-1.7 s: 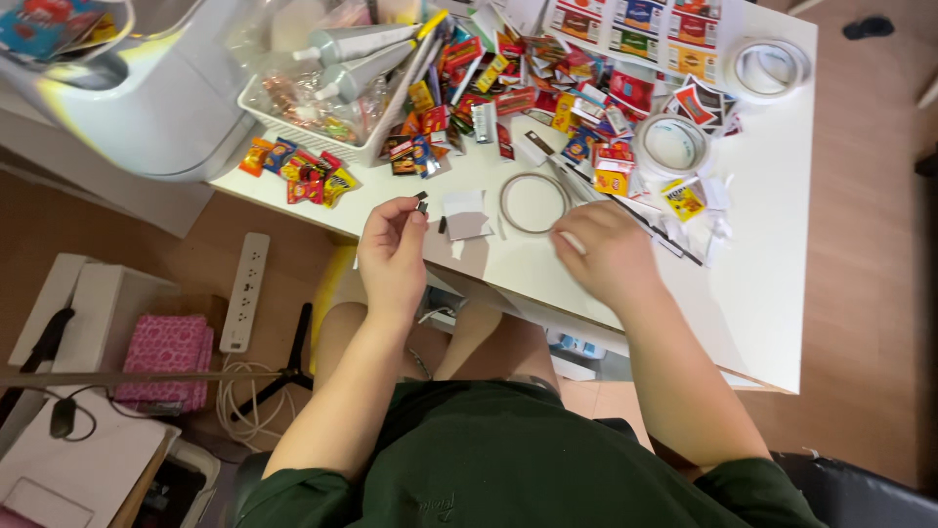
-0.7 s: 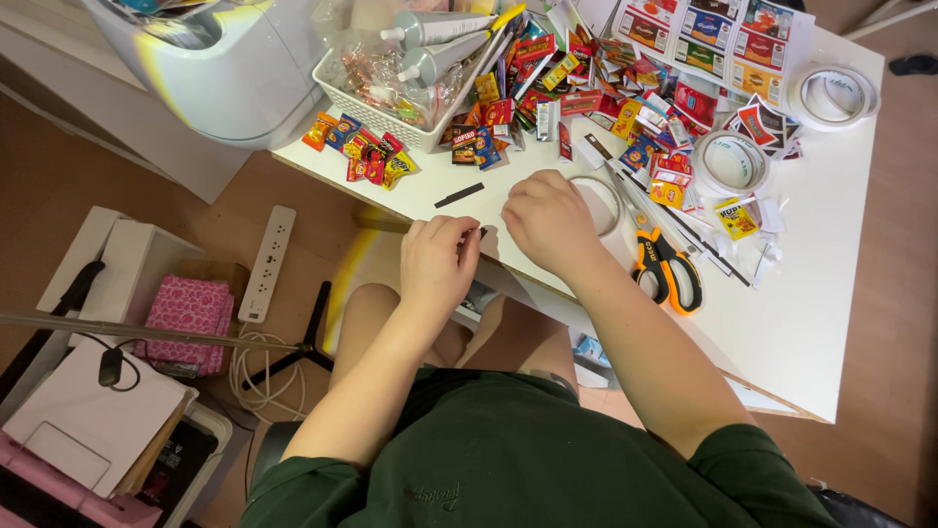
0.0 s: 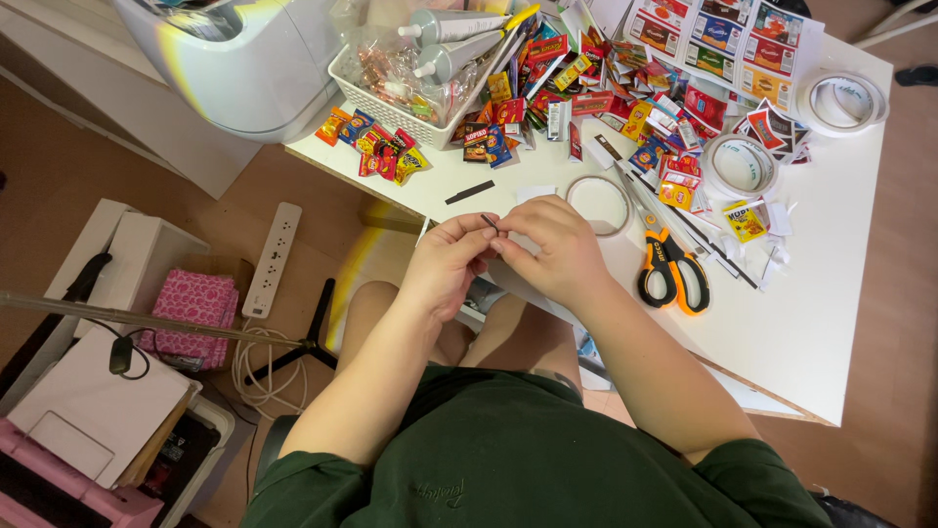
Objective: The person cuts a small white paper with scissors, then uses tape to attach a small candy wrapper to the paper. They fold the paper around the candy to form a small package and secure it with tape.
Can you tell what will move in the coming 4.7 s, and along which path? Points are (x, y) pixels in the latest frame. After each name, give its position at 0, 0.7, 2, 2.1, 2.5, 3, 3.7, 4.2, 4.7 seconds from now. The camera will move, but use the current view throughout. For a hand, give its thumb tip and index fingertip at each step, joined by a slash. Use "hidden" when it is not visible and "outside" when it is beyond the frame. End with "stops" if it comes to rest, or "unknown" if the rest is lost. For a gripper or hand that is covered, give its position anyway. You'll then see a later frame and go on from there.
short black strip piece: (491, 223) (498, 248) (517, 261) (523, 268) (479, 250) (515, 247) (534, 248) (528, 250) (523, 246)
left hand: (494, 230)/(497, 221) (494, 238)/(507, 246) (516, 267)/(521, 271) (517, 272)/(522, 280) (471, 255)/(480, 278) (501, 253)/(506, 274) (518, 253)/(521, 268) (512, 254)/(515, 266) (513, 245)/(513, 249)
right hand: (498, 237)/(496, 226) (506, 244)/(503, 244) (527, 259)/(528, 267) (533, 266)/(534, 273) (619, 243)/(612, 241) (710, 245)/(702, 236) (702, 247)/(698, 246) (577, 231)/(577, 220) (530, 247)/(515, 237)

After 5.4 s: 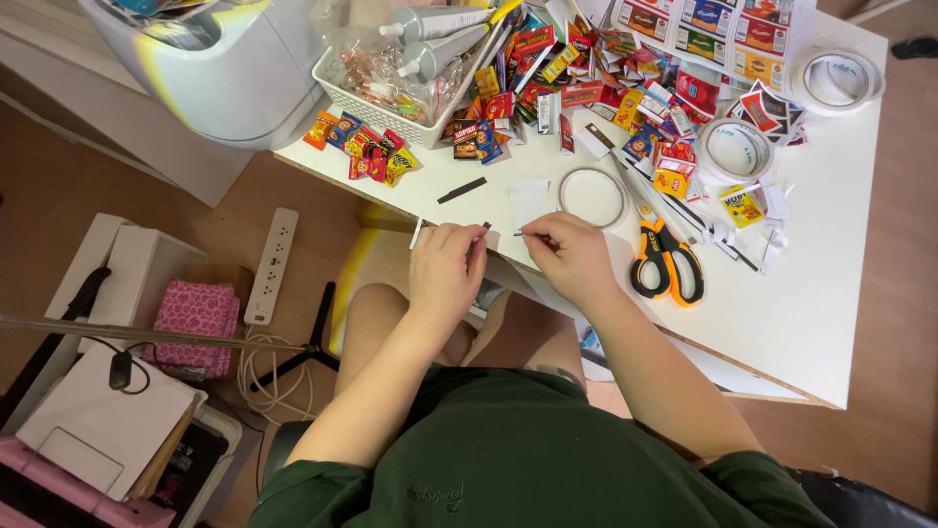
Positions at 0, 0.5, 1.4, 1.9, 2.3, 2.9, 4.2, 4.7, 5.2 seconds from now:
thin white tape roll: (592, 197) (592, 197) (592, 197) (593, 192) (556, 189) (577, 212) (554, 193) (550, 190) (540, 188)
left hand: (478, 242)/(482, 234) (486, 251)/(484, 239) (483, 241)/(485, 237) (491, 239)/(492, 231) (532, 234)/(518, 208) (536, 247)/(536, 229) (503, 282)/(511, 255) (497, 277)/(512, 252) (491, 269)/(511, 251)
right hand: (530, 237)/(524, 232) (519, 242)/(513, 236) (573, 210)/(572, 195) (581, 222)/(579, 214) (550, 232)/(548, 221) (549, 238)/(547, 226) (529, 235)/(534, 219) (531, 237)/(532, 221) (527, 234)/(525, 224)

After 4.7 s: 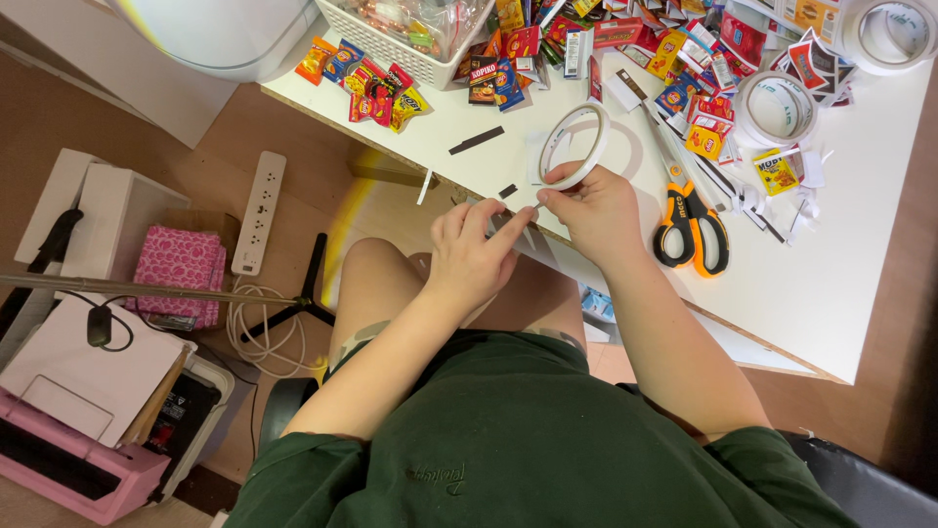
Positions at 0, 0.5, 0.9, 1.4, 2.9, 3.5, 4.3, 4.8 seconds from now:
thin white tape roll: (573, 145) (561, 143) (570, 143) (600, 154) (570, 199) (593, 186) (660, 148) (637, 160)
small white paper square: (547, 154) (547, 154) (547, 154) (547, 154) (547, 154) (547, 154) (573, 120) (562, 121)
left hand: (508, 239)/(528, 213) (504, 230)/(527, 211) (527, 227)/(529, 201) (532, 198)/(531, 195) (557, 204)/(563, 213) (550, 200)/(552, 204) (566, 162)/(572, 160) (587, 204)/(584, 187)
right hand: (548, 197)/(551, 179) (544, 193)/(543, 182) (548, 192)/(550, 176) (566, 185)/(567, 173) (571, 206)/(572, 207) (587, 185)/(588, 185) (664, 147)/(668, 150) (612, 181)/(629, 175)

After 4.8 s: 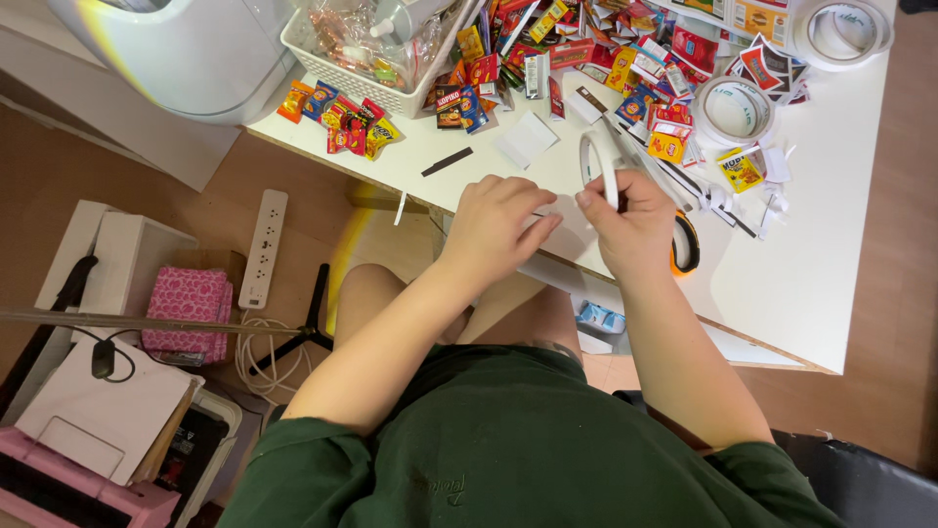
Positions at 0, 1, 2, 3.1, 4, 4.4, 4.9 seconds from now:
thin white tape roll: (599, 172) (595, 163) (559, 167) (561, 177) (568, 207) (581, 194) (539, 194)
left hand: (554, 216)/(551, 200) (527, 231)/(536, 226) (527, 202)/(529, 192) (539, 224)/(539, 212) (518, 232)/(525, 222) (481, 222)/(476, 198) (493, 237)/(492, 224)
right hand: (579, 193)/(594, 186) (613, 194)/(605, 171) (661, 213)/(563, 181) (591, 192)/(583, 208) (522, 232)/(537, 213) (528, 211)/(537, 197) (509, 230)/(515, 211)

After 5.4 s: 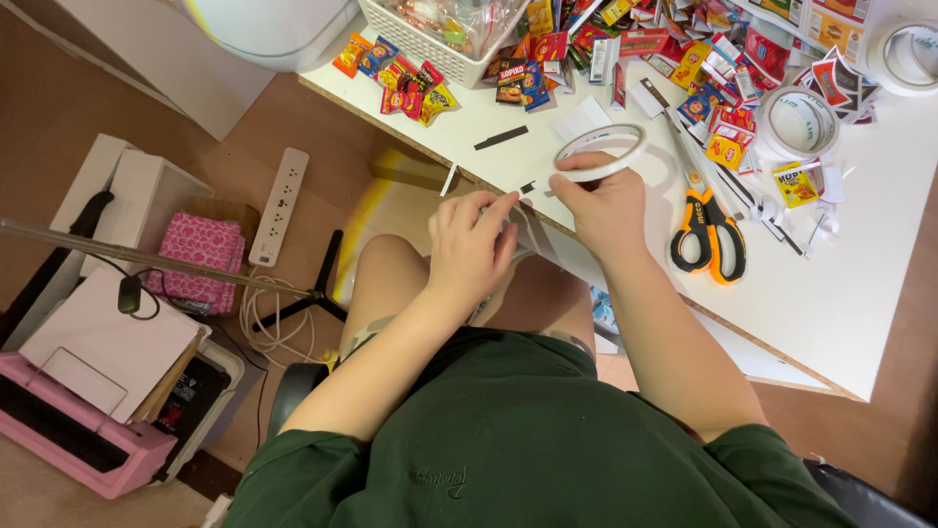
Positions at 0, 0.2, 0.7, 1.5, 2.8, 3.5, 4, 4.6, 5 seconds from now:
thin white tape roll: (599, 153) (591, 156) (582, 154) (572, 136) (610, 160) (604, 162) (607, 169) (638, 158) (647, 162)
left hand: (510, 228)/(513, 198) (502, 225)/(519, 202) (499, 218)/(521, 195) (503, 210)/(526, 190) (536, 181)/(541, 170) (539, 186)/(542, 183) (536, 189)/(541, 192) (517, 164)/(527, 164) (574, 227)/(574, 219)
right hand: (554, 184)/(562, 168) (549, 186)/(556, 171) (547, 186)/(548, 173) (546, 181)/(545, 170) (563, 178)/(560, 162) (551, 189)/(549, 181) (548, 195)/(548, 190) (603, 169)/(604, 168) (629, 160)/(619, 156)

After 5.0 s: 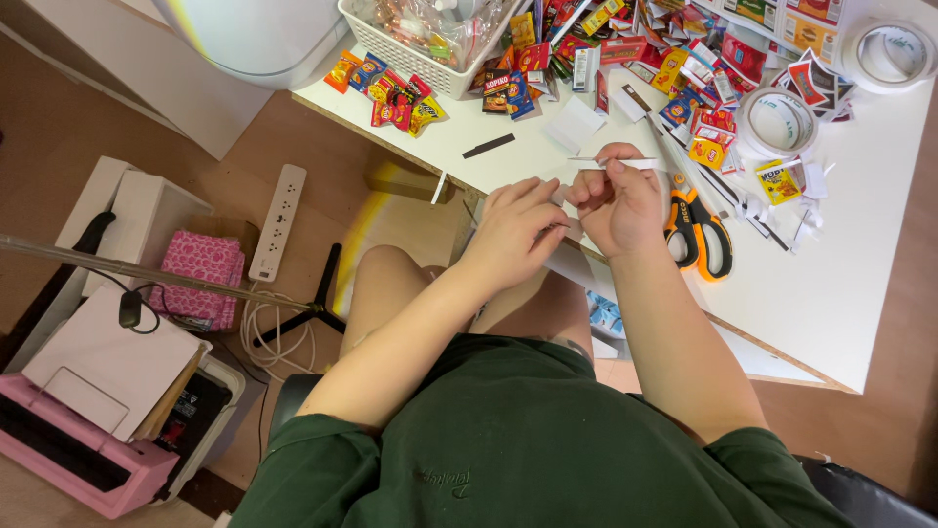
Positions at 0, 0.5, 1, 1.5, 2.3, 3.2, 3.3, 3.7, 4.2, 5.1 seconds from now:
thin white tape roll: (627, 164) (644, 168) (673, 163) (632, 164) (651, 167) stops
small white paper square: (573, 125) (573, 125) (573, 125) (573, 125) (563, 154) (562, 184) stops
short black strip piece: hidden hidden hidden hidden (500, 201) (547, 224) (547, 227) (538, 231) stops
left hand: (562, 230)/(563, 223) (535, 195)/(534, 194) (532, 178)/(531, 177) (500, 198)/(504, 186) (525, 212)/(532, 214) (547, 228)/(543, 232) (538, 229)/(538, 237) (530, 226)/(536, 242) (518, 221)/(526, 227) (528, 237)/(533, 230)
right hand: (613, 163)/(603, 160) (590, 179)/(583, 162) (616, 178)/(607, 154) (616, 202)/(614, 171) (562, 185)/(555, 170) (560, 213)/(549, 231) (562, 215)/(547, 227) (546, 234)/(546, 226) (551, 233)/(549, 219) (540, 235)/(536, 231)

